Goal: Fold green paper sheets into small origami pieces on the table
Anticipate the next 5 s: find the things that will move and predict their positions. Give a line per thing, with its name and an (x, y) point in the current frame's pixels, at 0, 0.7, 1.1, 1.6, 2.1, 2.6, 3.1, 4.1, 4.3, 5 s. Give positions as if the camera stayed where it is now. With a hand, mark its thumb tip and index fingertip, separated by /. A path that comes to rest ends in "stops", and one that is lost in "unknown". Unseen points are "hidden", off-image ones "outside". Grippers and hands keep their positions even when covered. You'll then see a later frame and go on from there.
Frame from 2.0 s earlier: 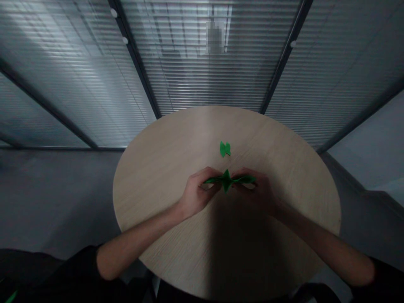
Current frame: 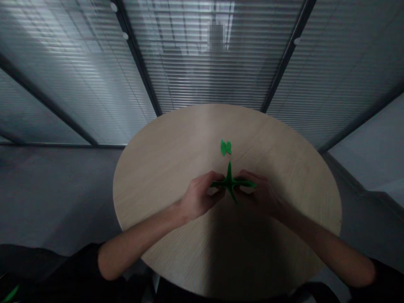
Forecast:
green origami paper sheet: (230, 183) (229, 175) (230, 181) (230, 180) (231, 177) (229, 173) (229, 173) (230, 190) (230, 189) (228, 177)
left hand: (223, 189)/(224, 183) (224, 186)/(221, 177) (222, 186)/(220, 177) (225, 187)/(221, 175) (227, 191)/(223, 178) (232, 191)/(223, 177) (231, 189)/(221, 178) (223, 196)/(225, 187) (223, 195)/(225, 188) (235, 200)/(230, 179)

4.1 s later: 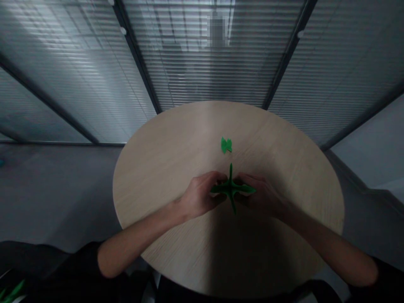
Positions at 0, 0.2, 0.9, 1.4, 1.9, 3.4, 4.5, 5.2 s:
green origami paper sheet: (231, 188) (230, 187) (228, 175) (227, 174) (230, 176) (230, 179) (228, 176) (227, 176)
left hand: (223, 194)/(226, 185) (224, 193)/(225, 185) (236, 197)/(230, 177) (231, 187)/(231, 181) (232, 179)/(230, 180) (230, 179)/(229, 182) (228, 176)/(225, 182) (227, 176)/(225, 183)
right hand: (233, 193)/(232, 190) (233, 192)/(234, 191) (235, 182)/(238, 184) (232, 178)/(233, 171) (233, 175)/(234, 177) (234, 174)/(236, 180) (224, 186)/(226, 191) (226, 182)/(228, 186)

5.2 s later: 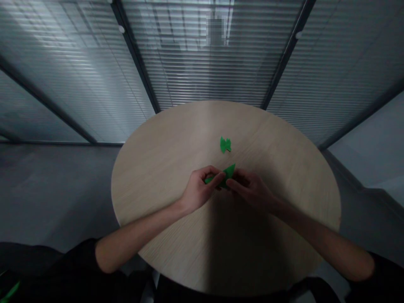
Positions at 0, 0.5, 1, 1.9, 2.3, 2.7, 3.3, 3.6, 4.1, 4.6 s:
green origami paper sheet: (226, 175) (229, 183) (228, 176) (229, 173) (226, 177) (221, 186) (222, 186) (229, 175) (227, 172) (230, 171)
left hand: (226, 175)/(224, 181) (231, 179)/(226, 186) (228, 176)/(223, 182) (230, 178)/(222, 184) (235, 185)/(228, 180) (235, 183)/(225, 185) (225, 168)/(221, 174) (232, 179)/(225, 189) (229, 171)/(223, 184) (232, 177)/(225, 186)
right hand: (225, 181)/(226, 185) (233, 171)/(234, 184) (223, 186)/(226, 192) (226, 183)/(228, 192) (224, 190)/(227, 193) (223, 195)/(227, 198) (223, 191)/(231, 197) (226, 185)/(231, 190) (229, 179)/(234, 190) (227, 180)/(232, 189)

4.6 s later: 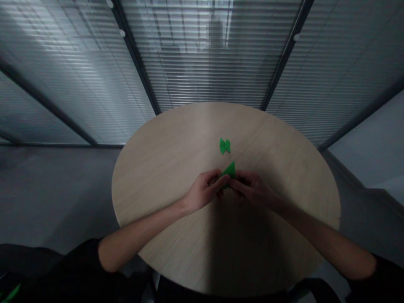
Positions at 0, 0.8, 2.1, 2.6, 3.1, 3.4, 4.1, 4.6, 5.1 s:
green origami paper sheet: (229, 172) (232, 168) (236, 177) (235, 173) (232, 173) (230, 170) (228, 171) (225, 173) (227, 175)
left hand: (231, 177)/(225, 186) (218, 164)/(217, 184) (233, 185)/(226, 192) (230, 180)/(223, 188) (229, 178)/(222, 184) (226, 174)/(217, 183) (231, 176)/(223, 181) (232, 181)/(225, 185) (228, 175)/(225, 185)
right hand: (227, 181)/(231, 189) (232, 172)/(239, 183) (230, 177)/(234, 187) (229, 180)/(234, 189) (226, 183)/(232, 191) (230, 180)/(234, 187) (229, 184)/(235, 191) (226, 187)/(231, 193) (227, 187)/(232, 193)

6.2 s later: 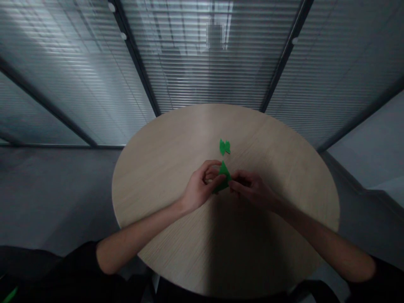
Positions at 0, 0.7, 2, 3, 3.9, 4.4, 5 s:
left hand: (226, 176)/(223, 167) (221, 177)/(218, 170) (227, 180)/(224, 177) (225, 179)/(229, 176) (227, 177)/(225, 180) (227, 173)/(223, 184) (226, 173)/(221, 185)
right hand: (227, 184)/(230, 188) (228, 179)/(232, 185) (231, 177)/(233, 181) (231, 175)/(232, 175) (230, 177)/(229, 182) (227, 180)/(230, 187) (228, 180)/(231, 188)

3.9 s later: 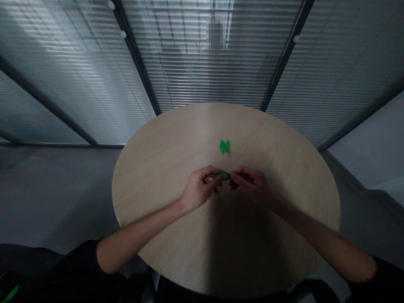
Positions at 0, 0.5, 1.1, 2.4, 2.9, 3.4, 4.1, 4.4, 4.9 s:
green origami paper sheet: (225, 175) (226, 179) (225, 179) (224, 183) (225, 183) (225, 185) (224, 182) (224, 184) (226, 176)
left hand: (228, 176)/(225, 179) (227, 172)/(223, 184) (227, 172)/(221, 184) (225, 175)/(217, 188) (230, 177)/(222, 190) (228, 177)/(221, 190) (227, 172)/(219, 187) stops
right hand: (230, 176)/(230, 181) (228, 180)/(230, 187) (228, 179)/(231, 188) (227, 180)/(231, 191) (225, 182)/(232, 192) (226, 183)/(232, 193) (228, 181)/(233, 193) (227, 181)/(231, 193) (230, 178)/(236, 188)

